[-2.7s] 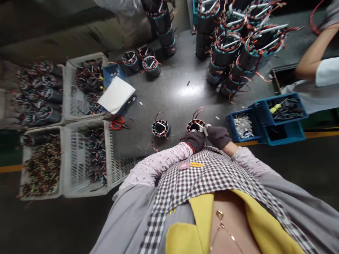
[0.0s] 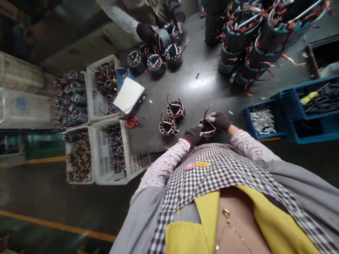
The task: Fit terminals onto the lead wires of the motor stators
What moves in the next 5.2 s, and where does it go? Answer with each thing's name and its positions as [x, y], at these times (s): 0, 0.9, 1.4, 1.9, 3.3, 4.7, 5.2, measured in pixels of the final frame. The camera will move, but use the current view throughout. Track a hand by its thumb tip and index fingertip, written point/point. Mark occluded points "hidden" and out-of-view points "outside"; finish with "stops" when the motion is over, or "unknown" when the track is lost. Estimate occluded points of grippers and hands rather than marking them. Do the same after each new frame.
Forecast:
wound motor stator with red leads: [207, 128] [206, 127] [206, 127] [205, 130] [185, 124] [160, 111] [160, 111]
wound motor stator with teal rim: [292, 23] [292, 23] [292, 23] [292, 23] [292, 23] [206, 104] [206, 105]
left hand: [201, 132]/[202, 127] [202, 136]/[202, 126] [202, 137]/[200, 137] [214, 121]/[214, 129] [192, 134]/[193, 128] [204, 98]/[204, 93] unknown
right hand: [206, 114]/[208, 119] [209, 121]/[209, 123] [209, 125]/[207, 125] [207, 127]/[209, 127] [223, 107]/[222, 102] [262, 127]/[258, 127] unknown

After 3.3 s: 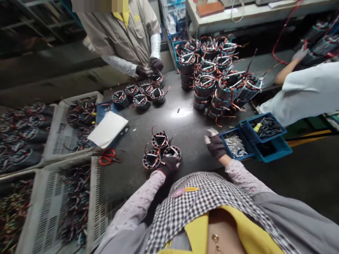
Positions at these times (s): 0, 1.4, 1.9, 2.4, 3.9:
wound motor stator with red leads: [172, 155] [146, 144] stops
wound motor stator with teal rim: [228, 87] [188, 138] [188, 139] [189, 141] [191, 136]
left hand: [180, 164]/[181, 158] [189, 133]/[187, 128] unknown
right hand: [204, 136]/[203, 132] [238, 152]/[235, 152] unknown

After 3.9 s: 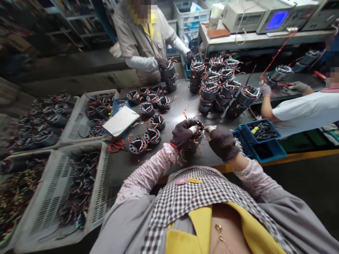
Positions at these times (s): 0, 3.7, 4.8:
wound motor stator with teal rim: [194, 130] [183, 131] [187, 134]
left hand: [201, 128]/[198, 123] [194, 110]/[190, 103] [203, 124]/[194, 122]
right hand: [206, 133]/[203, 131] [278, 139]/[282, 142] unknown

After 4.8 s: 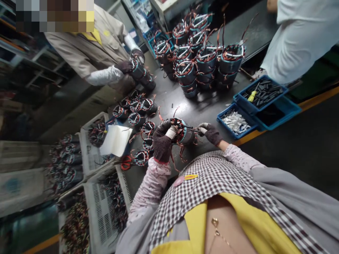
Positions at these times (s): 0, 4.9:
left hand: [179, 125]/[173, 123] [158, 128]/[153, 127]

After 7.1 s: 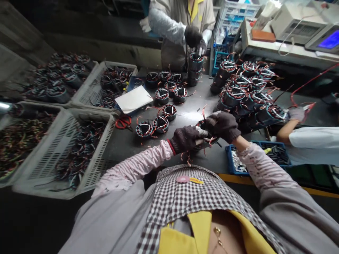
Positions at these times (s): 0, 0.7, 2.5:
wound motor stator with teal rim: [206, 131] [207, 131] [167, 141]
left hand: [201, 140]/[209, 136] [201, 122]/[201, 117] [170, 144]/[171, 142]

